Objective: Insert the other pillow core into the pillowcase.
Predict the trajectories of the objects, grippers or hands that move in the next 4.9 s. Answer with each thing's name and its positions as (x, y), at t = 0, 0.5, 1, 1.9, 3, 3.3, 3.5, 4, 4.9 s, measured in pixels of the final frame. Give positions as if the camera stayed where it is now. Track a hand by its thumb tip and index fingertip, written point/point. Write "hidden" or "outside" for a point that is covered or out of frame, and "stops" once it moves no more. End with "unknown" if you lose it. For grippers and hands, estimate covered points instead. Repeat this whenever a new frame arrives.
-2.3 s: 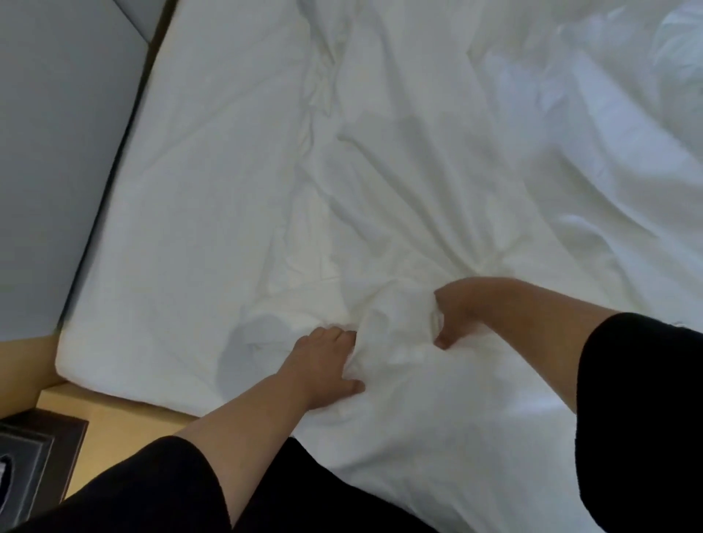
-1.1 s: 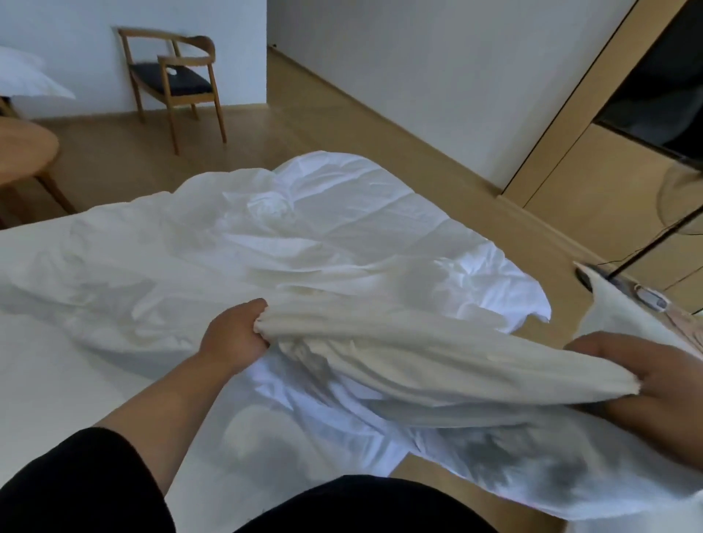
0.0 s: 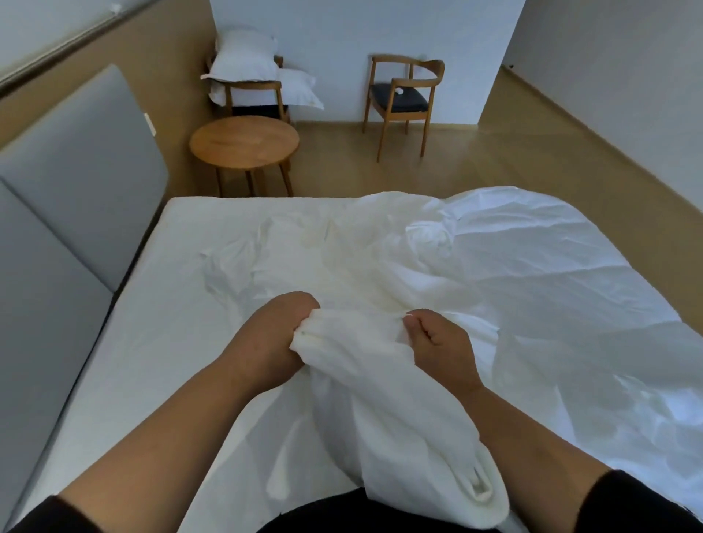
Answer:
white bed sheet (duvet cover): (362, 330) (374, 316) (355, 316) (350, 316) (365, 312) (366, 311) (363, 310) (360, 315) (369, 321)
left hand: (304, 335)/(303, 341) (341, 342)/(348, 346) (323, 347)/(340, 348) (275, 369)/(283, 384) (336, 340)/(348, 338) (328, 341)/(336, 359) (310, 355)/(312, 378) (356, 366)/(339, 372) (329, 387)/(329, 399)

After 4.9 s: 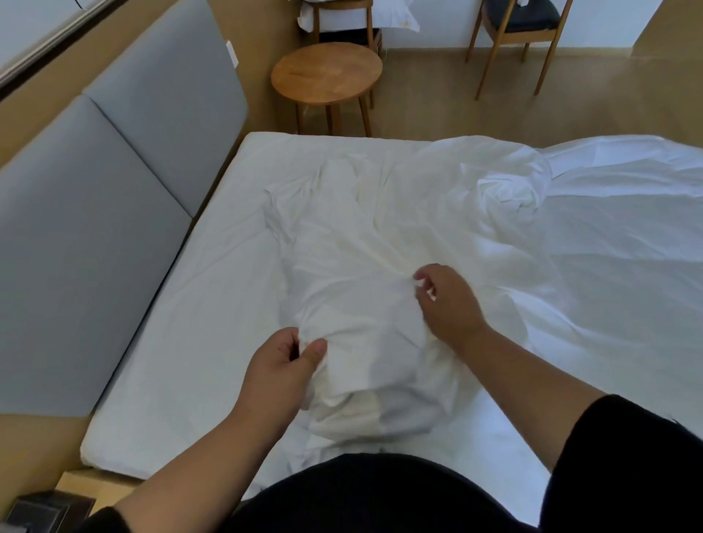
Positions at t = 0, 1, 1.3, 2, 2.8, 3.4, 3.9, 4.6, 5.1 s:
white bed sheet (duvet cover): (384, 280) (402, 319) (408, 340) (387, 297) (362, 301) (438, 295) (465, 319) (440, 298) (437, 280)
left hand: (320, 341)/(318, 353) (329, 269)/(323, 284) (357, 367)/(398, 310) (374, 385)/(389, 361) (305, 260)/(338, 280) (404, 263)/(395, 256) (417, 343)/(427, 309) (421, 335)/(413, 278) (396, 239)/(390, 248)
right hand: (422, 291)/(417, 284) (552, 418)/(568, 403) (702, 524)/outside (404, 471)/(452, 377) (375, 427)/(401, 430) outside (681, 473)/outside (513, 377)/(500, 344) (537, 326)/(542, 317)

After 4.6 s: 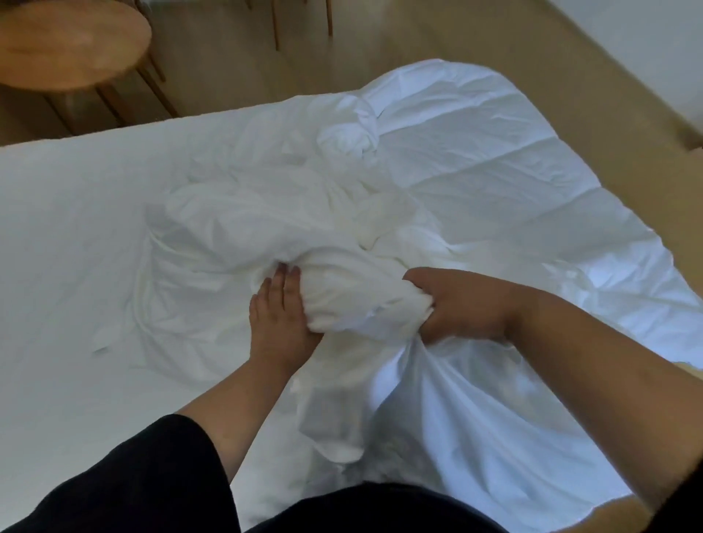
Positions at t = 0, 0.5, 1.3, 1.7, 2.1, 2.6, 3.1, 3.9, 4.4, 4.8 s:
white bed sheet (duvet cover): (330, 286) (319, 282) (254, 327) (190, 296) (268, 276) (293, 270) (293, 270) (293, 308) (312, 278) (312, 278)
left hand: (327, 327)/(293, 272) (252, 250)/(251, 261) (187, 315)/(237, 317) (90, 220)/(87, 205) unknown
right hand: (427, 338)/(404, 311) (437, 296)/(435, 279) (323, 397)/(333, 377) (171, 395)/(174, 372) outside (250, 422)/(264, 382) (394, 441)/(409, 416) (356, 463)/(345, 418) outside/(292, 516) (400, 462)/(405, 425)

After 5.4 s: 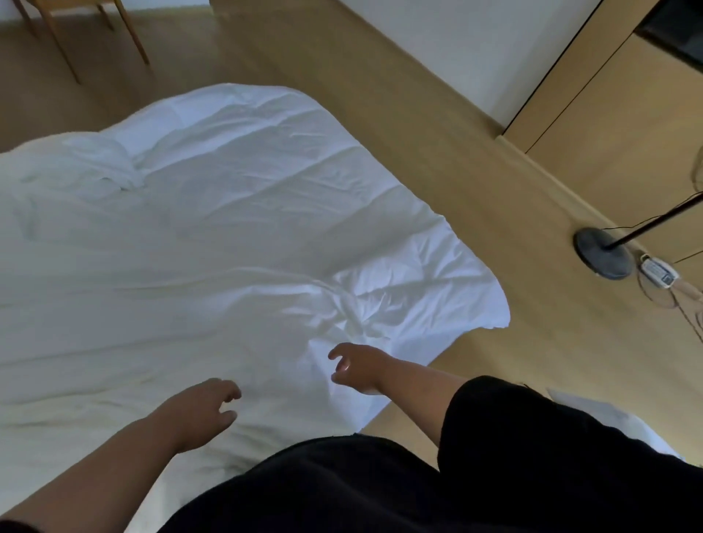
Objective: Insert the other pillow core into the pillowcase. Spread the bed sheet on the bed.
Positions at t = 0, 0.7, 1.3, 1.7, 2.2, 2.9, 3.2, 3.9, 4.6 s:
white bed sheet (duvet cover): (143, 330) (143, 330) (152, 408) (191, 415) (173, 370) outside stops
left hand: (236, 410)/(242, 395) (384, 324)/(376, 325) (363, 314)/(346, 320) (356, 324)/(355, 321) (406, 292)/(403, 293) (505, 228)/(501, 233) (599, 203)/(598, 206) (608, 130)/(599, 128) (505, 34)/(496, 33)
right hand: (335, 375)/(331, 359) (436, 302)/(424, 295) (393, 315)/(374, 302) (393, 307)/(384, 311) (399, 254)/(393, 257) (512, 231)/(502, 224) (641, 213)/(632, 207) (651, 138)/(646, 133) (530, 35)/(524, 32)

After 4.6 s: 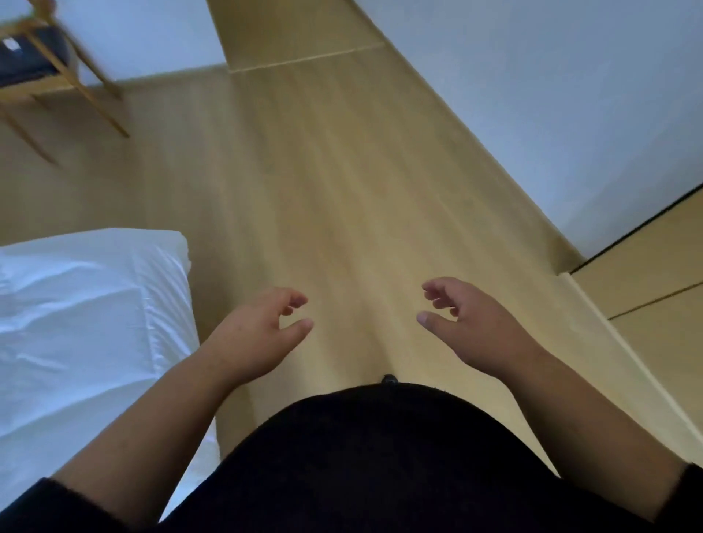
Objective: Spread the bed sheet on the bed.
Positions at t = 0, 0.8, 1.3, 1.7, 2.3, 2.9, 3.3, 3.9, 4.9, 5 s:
left hand: (312, 318)/(309, 296) (122, 68)/(114, 64) (74, 13)/(62, 18) outside outside outside outside outside outside outside
right hand: (419, 312)/(419, 287) (200, 49)/(197, 44) outside outside outside outside outside outside outside outside

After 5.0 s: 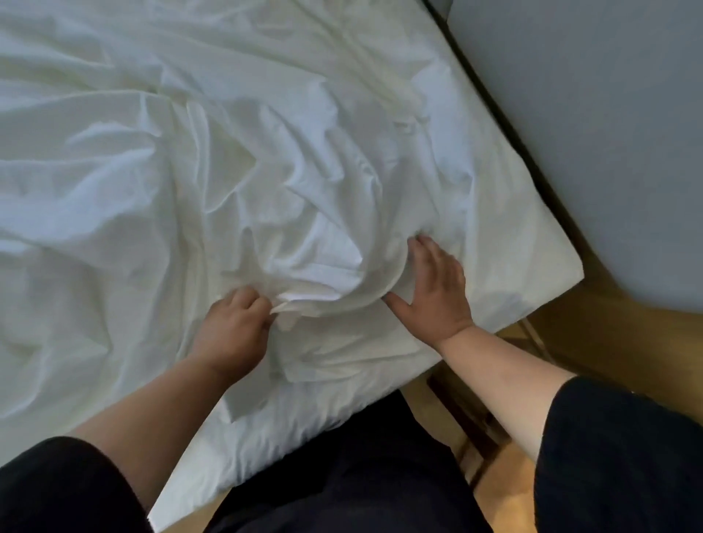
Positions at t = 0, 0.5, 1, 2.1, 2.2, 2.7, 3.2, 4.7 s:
white bed sheet (duvet cover): (203, 192) (185, 137) (220, 150) (146, 158) (160, 144) (216, 173) (77, 129) (5, 167)
left hand: (270, 316)/(260, 322) (316, 306)/(322, 255) (308, 315)/(295, 298) (255, 320)/(246, 318) (263, 320)/(248, 303) (401, 269)/(363, 259) (304, 171)/(305, 193) (258, 237)/(285, 242)
right hand: (383, 289)/(410, 240) (347, 294)/(346, 289) (462, 251)/(477, 253) (411, 319)/(451, 283) (440, 291)/(464, 271) (402, 266)/(405, 258) (438, 178)/(402, 189) (373, 206)/(349, 245)

